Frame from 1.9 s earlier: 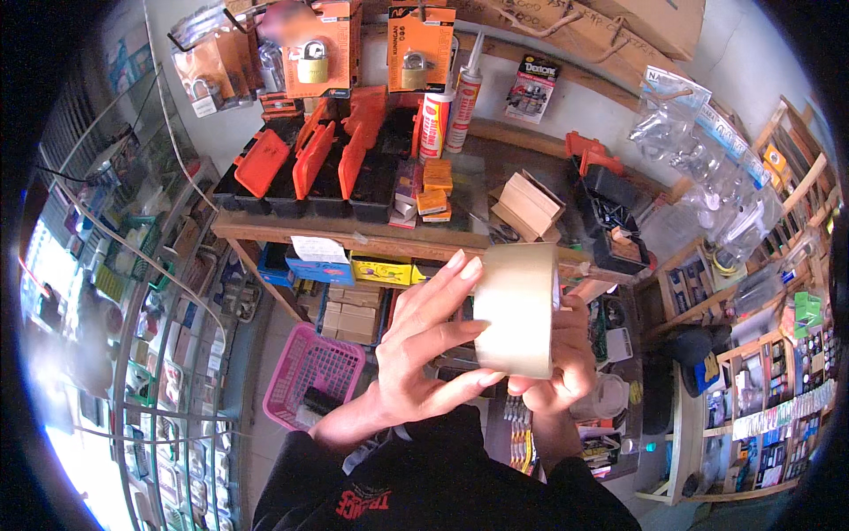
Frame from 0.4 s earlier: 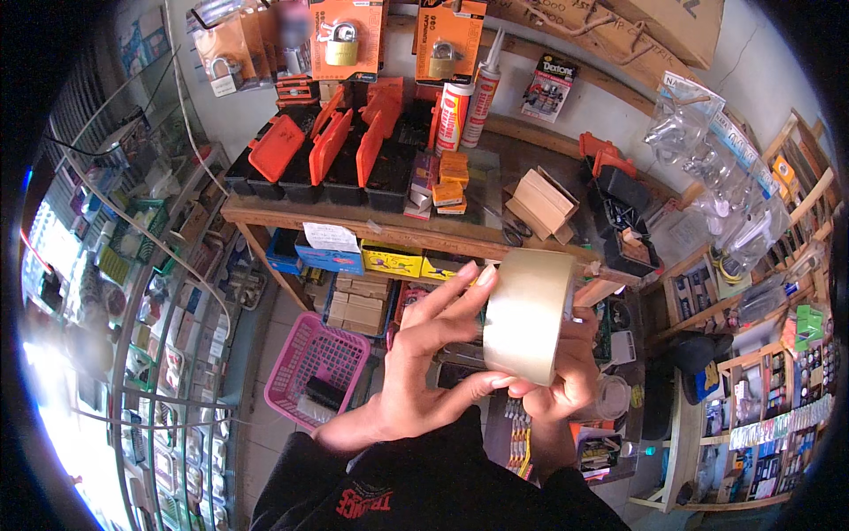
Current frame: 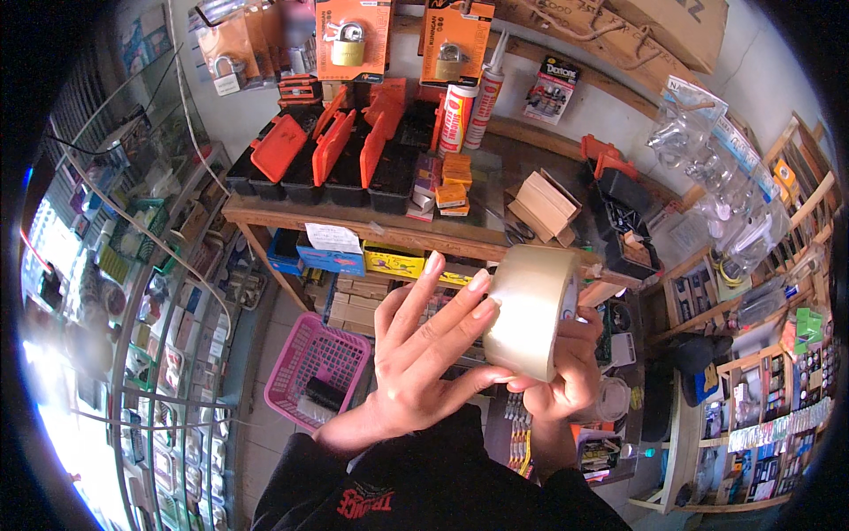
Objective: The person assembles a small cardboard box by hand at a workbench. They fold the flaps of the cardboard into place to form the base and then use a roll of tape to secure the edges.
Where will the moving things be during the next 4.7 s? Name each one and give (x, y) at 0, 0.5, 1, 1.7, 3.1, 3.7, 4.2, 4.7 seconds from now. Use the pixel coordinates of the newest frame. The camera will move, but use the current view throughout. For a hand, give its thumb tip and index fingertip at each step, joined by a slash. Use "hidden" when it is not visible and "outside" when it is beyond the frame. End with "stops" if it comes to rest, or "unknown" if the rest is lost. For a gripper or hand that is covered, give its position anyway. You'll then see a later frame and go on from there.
roll of clear packing tape: (531, 313) (506, 317) (508, 322) (515, 311) (497, 321) (458, 390) (453, 425) (453, 420)
left hand: (507, 372)/(490, 303) (447, 323)/(437, 318) (449, 330)/(443, 321) (486, 344)/(478, 306) (466, 302)/(456, 296) (454, 360)/(451, 351) (450, 392)/(445, 391) (452, 389)/(448, 388)
right hand: (493, 378)/(535, 357) (479, 380)/(502, 362) (505, 368)/(506, 363) (489, 374)/(515, 358) (502, 340)/(508, 320) (464, 413)/(471, 390) (471, 455)/(464, 435) (527, 246)/(528, 232)

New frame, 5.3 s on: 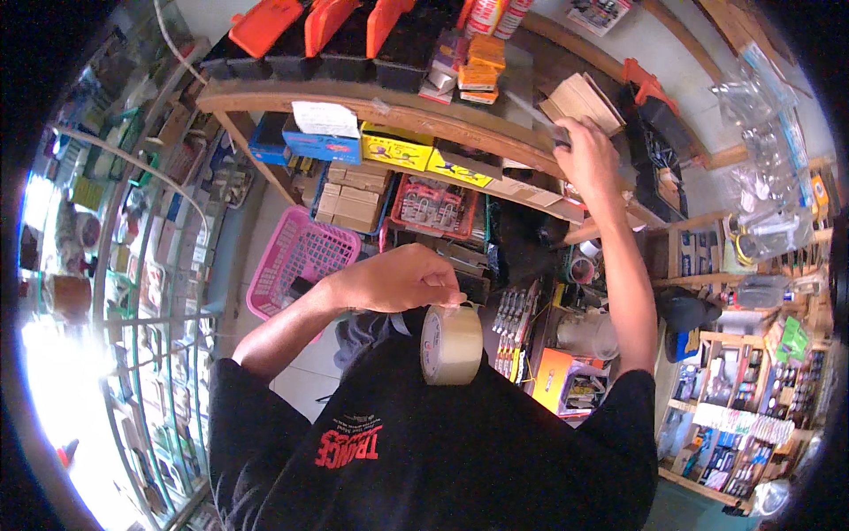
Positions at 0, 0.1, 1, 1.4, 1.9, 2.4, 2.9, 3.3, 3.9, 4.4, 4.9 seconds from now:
roll of clear packing tape: (451, 345) (449, 344) (446, 355) (443, 361) (440, 366) (440, 368) (450, 369) (451, 368) (452, 356) stops
black-handled scissors: (547, 123) (562, 147) (500, 333) (483, 342) (473, 338) (473, 342) (485, 338) (484, 337) (505, 297) (550, 158) (519, 122)
left hand: (458, 300)/(450, 298) (455, 299)/(448, 297) (450, 317)/(442, 311) (450, 327)/(445, 316) (449, 329)/(445, 323) (447, 334)/(440, 326) (457, 331)/(449, 323) (459, 320)/(448, 317) (438, 285)/(443, 290) (457, 356)/(448, 285) (449, 359)/(436, 282)
right hand: (566, 146)/(563, 122) (573, 166)/(562, 141) (525, 375)/(516, 328) (503, 387)/(493, 335) (488, 386)/(478, 330) (489, 387)/(477, 331) (499, 381)/(489, 331) (501, 371)/(489, 317) (533, 332)/(533, 282) (534, 172)/(557, 175) (512, 150)/(540, 131)

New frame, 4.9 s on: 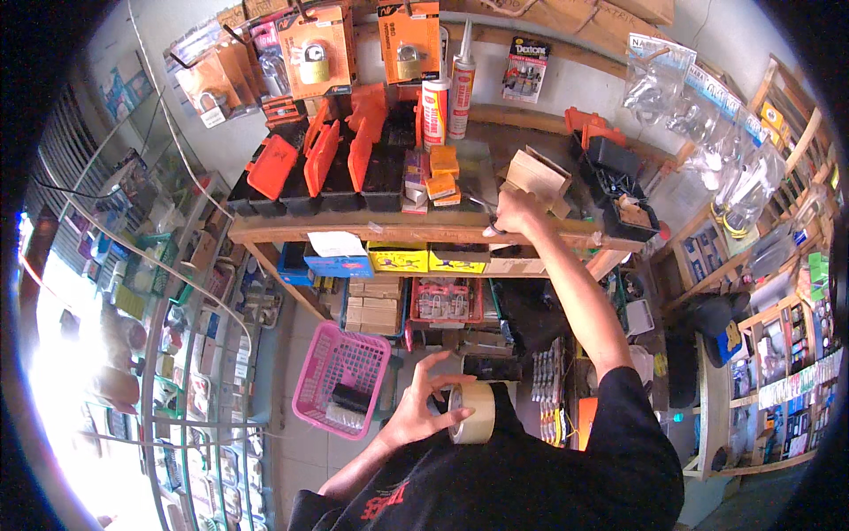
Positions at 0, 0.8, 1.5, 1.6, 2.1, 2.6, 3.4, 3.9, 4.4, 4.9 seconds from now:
roll of clear packing tape: (472, 412) (471, 405) (488, 250) (495, 227) (495, 195) stops
black-handled scissors: (487, 208) (491, 209) (503, 223) stops
left hand: (469, 415)/(445, 356) (468, 417)/(456, 354) (494, 289)/(480, 239) (490, 267)/(467, 215) (385, 217)/(448, 208) (464, 236)/(508, 242) (567, 220)/(550, 199) (557, 215)/(551, 180) (557, 214)/(553, 192) (558, 211)/(558, 189)
right hand: (489, 234)/(508, 209) (494, 223)/(500, 213) (500, 266)/(498, 246) (506, 246)/(508, 225) (504, 210)/(497, 187) (532, 242)/(533, 212) (601, 216)/(613, 205) (554, 170)/(558, 160) (566, 190)/(572, 179) (573, 189)/(580, 176)

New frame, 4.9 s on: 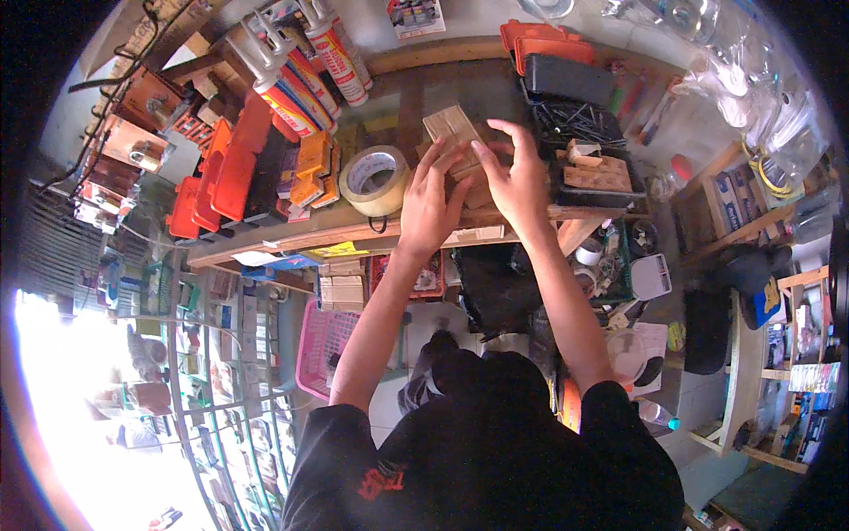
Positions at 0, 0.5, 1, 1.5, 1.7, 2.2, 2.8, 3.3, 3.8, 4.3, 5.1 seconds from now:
left hand: (469, 180)/(457, 151) (463, 179)/(446, 149) (464, 181)/(452, 151) (465, 184)/(453, 150) (460, 186)/(455, 150) (462, 186)/(462, 153) (469, 194)/(463, 159) (471, 200)/(470, 161) (463, 184)/(468, 167) (473, 172)/(461, 171) (464, 172)/(460, 165)
right hand: (481, 146)/(493, 123) (495, 186)/(507, 128) (504, 230)/(514, 157) (494, 238)/(500, 171) (500, 237)/(499, 169) (493, 229)/(496, 164) (478, 221)/(491, 160) (432, 199)/(481, 160) (465, 252)/(479, 213) (486, 295)/(484, 268) (498, 298)/(492, 281)

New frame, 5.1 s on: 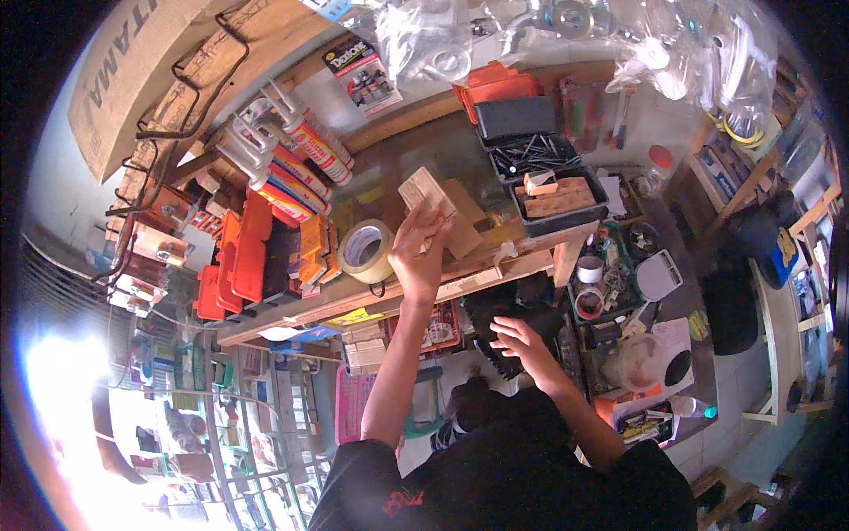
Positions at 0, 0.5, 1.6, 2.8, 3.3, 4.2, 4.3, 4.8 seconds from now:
small brown cardboard box: (436, 206) (444, 227) (556, 350) (522, 357) (517, 344) (553, 334) (555, 333) (522, 351)
left hand: (445, 227)/(441, 222) (371, 259)/(375, 253) (532, 450)/(522, 422) (467, 357)/(462, 339) (456, 317)/(460, 302) (513, 433)/(517, 380) (519, 440)/(520, 387) (521, 474)/(509, 426)
right hand: (503, 334)/(497, 320) (447, 325)/(456, 257) (511, 486)/(513, 403) (515, 443)/(485, 363) (499, 417)/(480, 367) (545, 432)/(503, 359) (553, 430)/(518, 350) (564, 417)/(532, 350)

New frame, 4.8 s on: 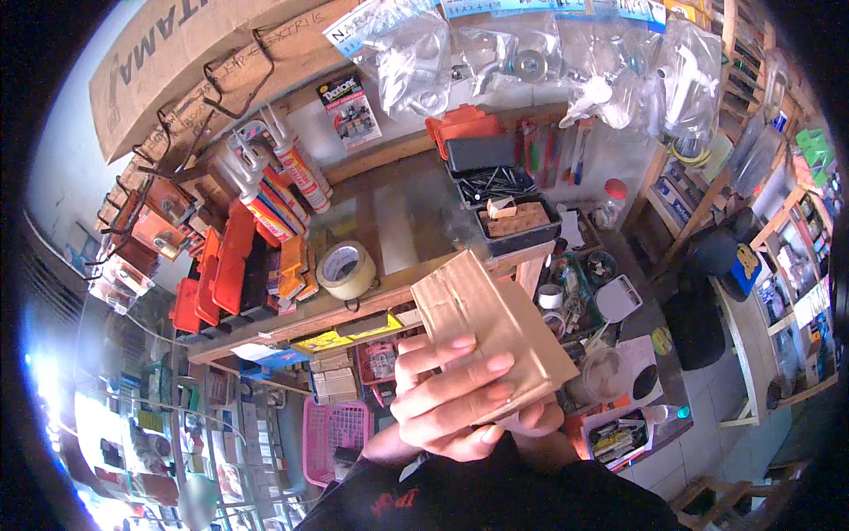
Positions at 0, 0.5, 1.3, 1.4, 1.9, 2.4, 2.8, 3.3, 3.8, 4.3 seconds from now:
small brown cardboard box: (491, 332) (469, 345) (463, 353) (458, 347) (441, 353) (441, 324) (468, 319) (461, 300) (463, 298) (469, 306)
left hand: (502, 438)/(486, 388) (486, 426)/(403, 403) (491, 442)/(479, 426) (495, 444)/(479, 426) (473, 427)/(452, 417) (474, 386)/(460, 369) (480, 379)/(471, 353) (477, 359)/(466, 327) (480, 358)/(468, 319) (479, 359)/(477, 324)
right hand: (536, 398)/(500, 342) (524, 416)/(490, 362) (486, 408)/(457, 364) (485, 405)/(456, 363) (493, 389)/(463, 357) (501, 383)/(474, 350) (513, 382)/(496, 334) (510, 339)/(497, 298) (506, 337)/(497, 295) (515, 320)/(493, 293)

